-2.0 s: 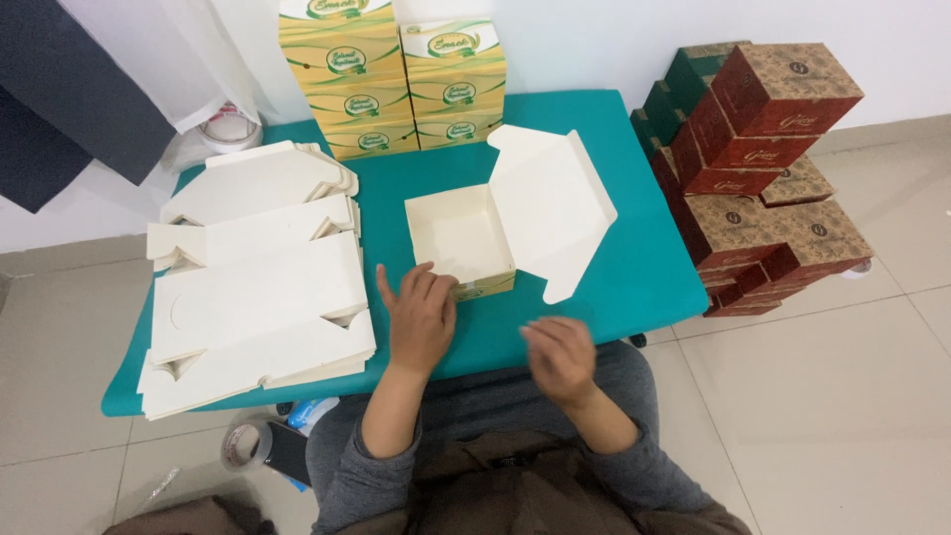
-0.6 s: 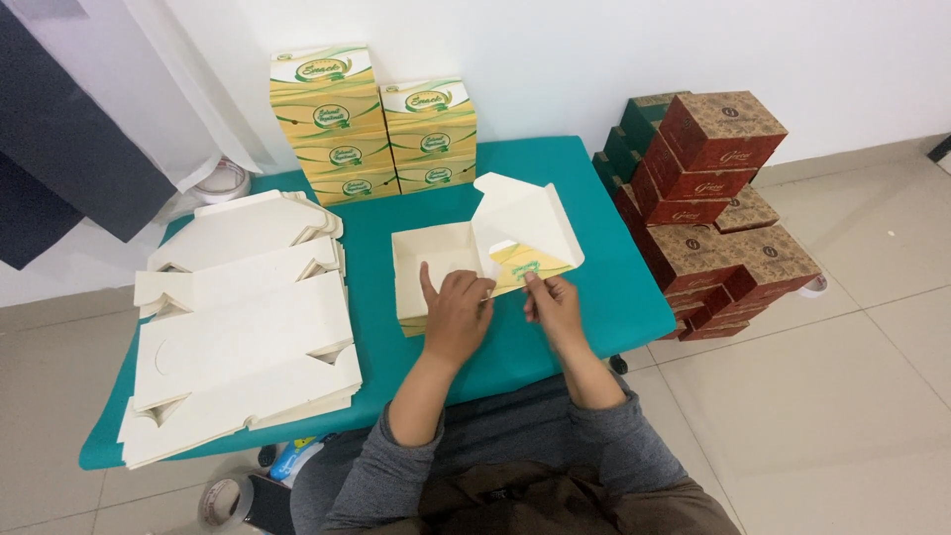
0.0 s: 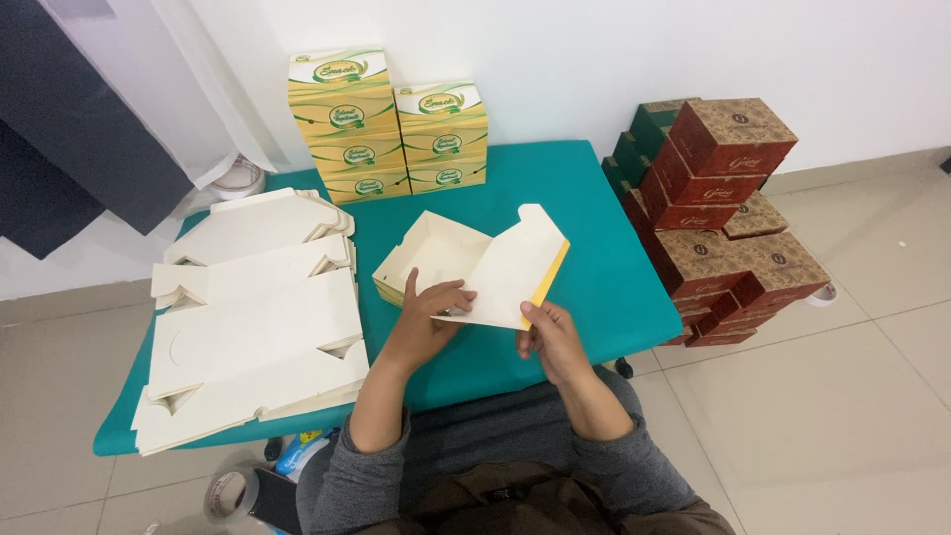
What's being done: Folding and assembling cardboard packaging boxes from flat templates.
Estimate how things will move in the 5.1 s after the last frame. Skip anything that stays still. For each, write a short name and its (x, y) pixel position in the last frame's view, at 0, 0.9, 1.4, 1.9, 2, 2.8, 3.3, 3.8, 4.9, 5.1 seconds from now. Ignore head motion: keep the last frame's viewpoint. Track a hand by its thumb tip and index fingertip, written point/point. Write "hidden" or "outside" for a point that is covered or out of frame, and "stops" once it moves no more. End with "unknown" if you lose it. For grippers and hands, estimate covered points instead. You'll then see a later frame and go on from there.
yellow and white snack box: (468, 270) (447, 270) (445, 288) (440, 278) (440, 277) (454, 285) (452, 284) (461, 268) (431, 254) (432, 250)
left hand: (465, 316)/(464, 316) (429, 347)/(418, 340) (423, 340)/(441, 351) (412, 334)/(433, 351) (415, 332)/(434, 351) (463, 343)/(471, 342) (459, 343)/(459, 355) (389, 308)/(364, 278) (352, 278)/(358, 248) (220, 225)/(232, 223)
right hand: (525, 304)/(524, 319) (514, 291)/(510, 315) (525, 324)/(506, 340) (485, 329)/(510, 299) (481, 328)/(506, 301) (467, 337)/(460, 327) (469, 331)/(460, 323) (464, 312)/(469, 298) (485, 291)/(490, 273) (497, 311)/(507, 296)

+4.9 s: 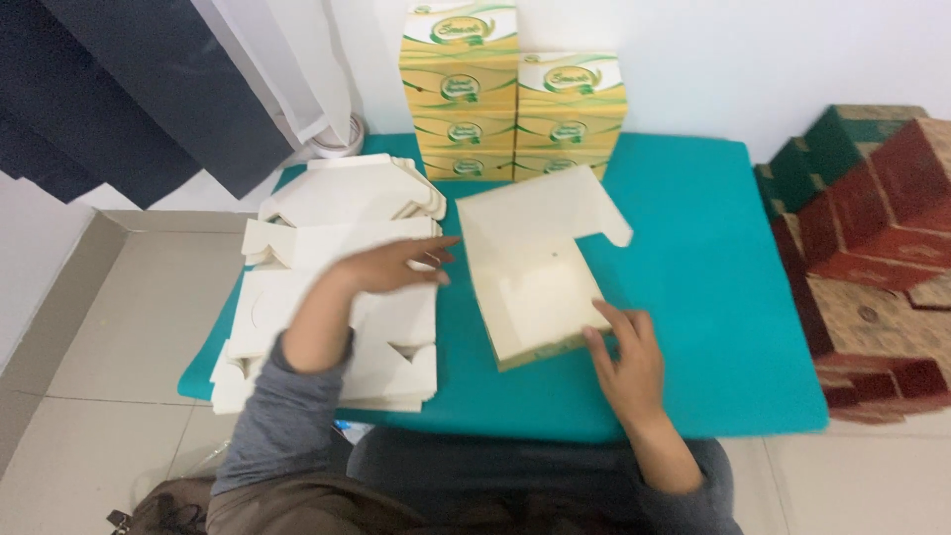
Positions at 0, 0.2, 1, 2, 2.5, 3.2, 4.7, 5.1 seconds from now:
yellow and white snack box: (535, 270) (538, 269) (613, 248) (607, 247) (572, 272) (579, 287) stops
white paper liner sheet: hidden hidden hidden hidden (365, 272) (540, 422) (541, 422) (577, 337)
white paper liner sheet: hidden hidden hidden hidden (364, 278) (541, 441) (491, 452) (397, 428)
left hand: (443, 278)/(455, 241) (320, 181)/(332, 179) (267, 148)/(266, 146) (303, 146)/(289, 138) (353, 318)/(338, 295) (498, 432)/(498, 415) (459, 437)/(460, 425) (382, 388)/(399, 386)
right hand: (588, 328)/(597, 304) (594, 347)/(609, 333) (606, 353)/(618, 352) (602, 340)/(613, 340) (627, 369)/(629, 366) (575, 435)/(578, 424) (571, 408)/(562, 404) (615, 325)/(602, 308)

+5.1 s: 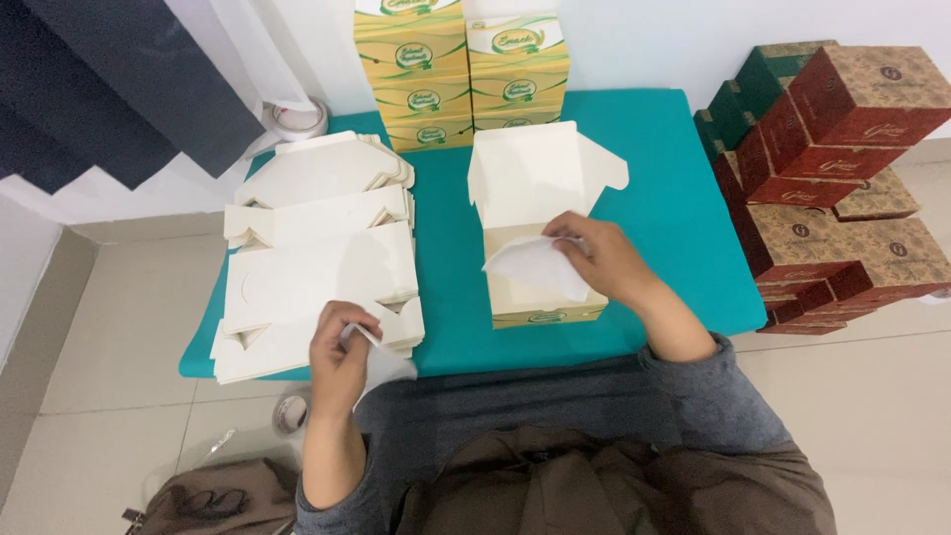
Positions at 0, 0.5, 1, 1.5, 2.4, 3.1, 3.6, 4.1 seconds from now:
white paper liner sheet: (535, 267) (537, 289) (533, 287) (534, 285) (528, 276) stops
white paper liner sheet: (380, 364) (465, 355) hidden hidden hidden (279, 200) (293, 108) (305, 110)
left hand: (362, 332)/(376, 325) (503, 280)/(498, 288) (505, 277)/(498, 281) (505, 284)/(495, 272) (533, 425)/(538, 414) (245, 165)/(222, 143) (262, 129)/(245, 113) (274, 99)/(230, 102)
right hand: (561, 244)/(548, 231) (564, 266)/(553, 257) (569, 278)/(558, 261) (580, 259)/(561, 255) (542, 288)/(563, 303) (601, 283)/(597, 263) (611, 299)/(614, 289) (606, 272)/(605, 266)

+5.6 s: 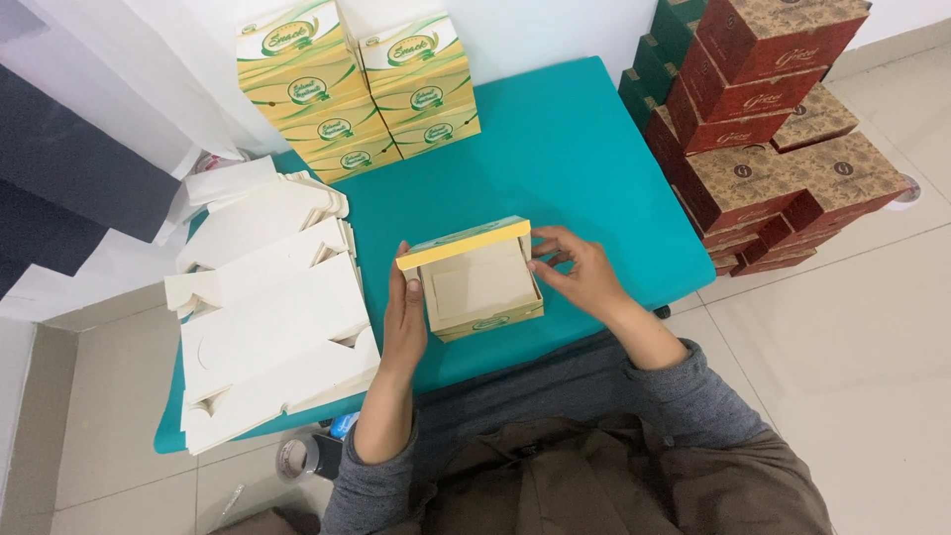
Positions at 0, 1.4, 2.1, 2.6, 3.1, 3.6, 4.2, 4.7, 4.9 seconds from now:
yellow and white snack box: (475, 276) (466, 274) (508, 269) (507, 271) (484, 284) (483, 284) (479, 283) stops
left hand: (412, 276)/(403, 241) (413, 284)/(406, 255) (439, 304)/(446, 277) (431, 304)/(445, 284) (438, 331)/(438, 290) (446, 328)/(447, 301) (447, 331)/(457, 312) (479, 328)/(468, 278) (478, 331)/(452, 277)
right hand: (532, 265)/(531, 232) (534, 286)/(521, 255) (563, 254)/(544, 226) (567, 259)/(547, 235) (543, 299)/(526, 262) (535, 305)/(516, 287) (525, 313)/(506, 299) (485, 325)/(472, 283) (502, 326)/(513, 254)

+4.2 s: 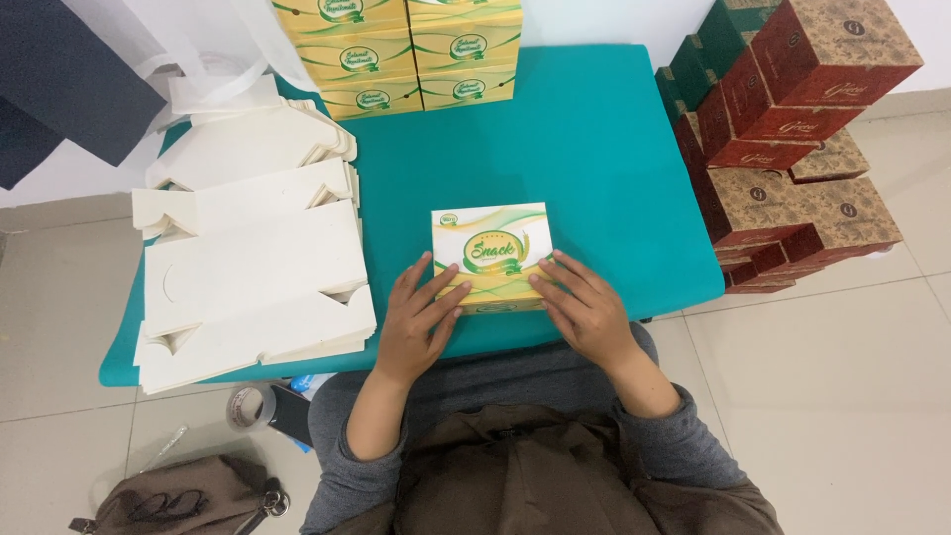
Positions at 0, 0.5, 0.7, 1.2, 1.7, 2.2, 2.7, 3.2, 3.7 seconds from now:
yellow and white snack box: (493, 259) (490, 251) (487, 255) (481, 240) outside outside outside stops
left hand: (460, 303)/(475, 284) (491, 305)/(488, 251) (490, 307)/(470, 247) (458, 282)/(416, 238) (299, 8)/outside outside outside (284, 46)/(295, 60) (283, 47)/(301, 66)
right hand: (543, 296)/(527, 279) (498, 303)/(492, 257) (515, 306)/(538, 234) (507, 286)/(533, 231) outside outside outside (413, 106)/(410, 84) (387, 106)/(408, 77)

